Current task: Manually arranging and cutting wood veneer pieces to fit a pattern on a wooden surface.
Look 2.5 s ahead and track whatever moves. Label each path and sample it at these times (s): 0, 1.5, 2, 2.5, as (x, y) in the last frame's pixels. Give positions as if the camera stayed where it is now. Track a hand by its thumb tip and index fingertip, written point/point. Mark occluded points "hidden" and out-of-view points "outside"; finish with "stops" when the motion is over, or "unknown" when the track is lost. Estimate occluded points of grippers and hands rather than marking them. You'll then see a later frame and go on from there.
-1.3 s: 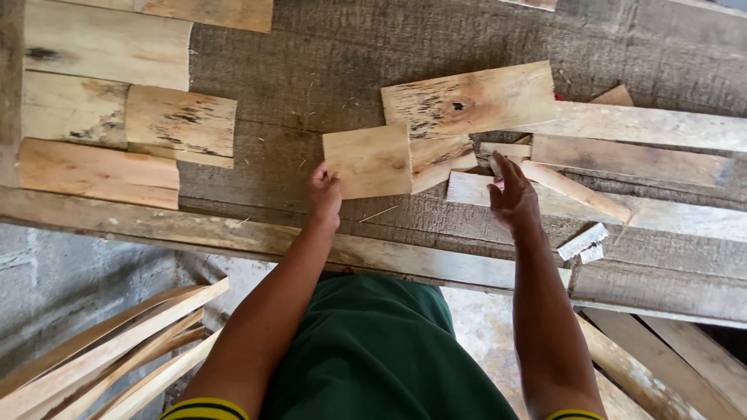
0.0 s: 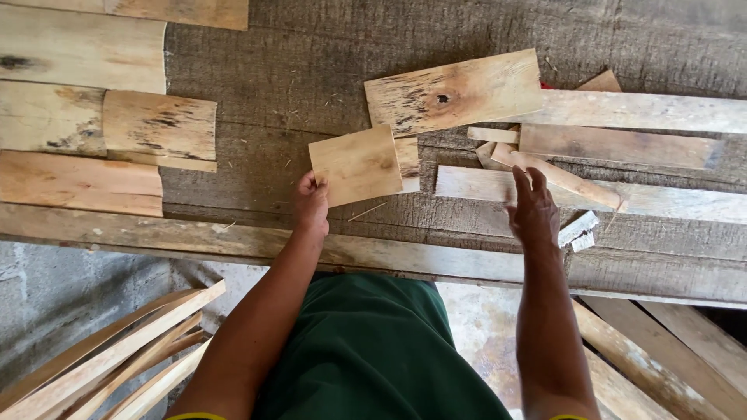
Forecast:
pale rectangular veneer piece: (356, 166) (356, 175) (333, 157) (260, 104)
red utility knife: (546, 86) hidden (600, 87) (350, 171)
left hand: (326, 177)/(326, 169) (319, 189)/(312, 178) (298, 171)/(293, 160) (217, 109)/(209, 95)

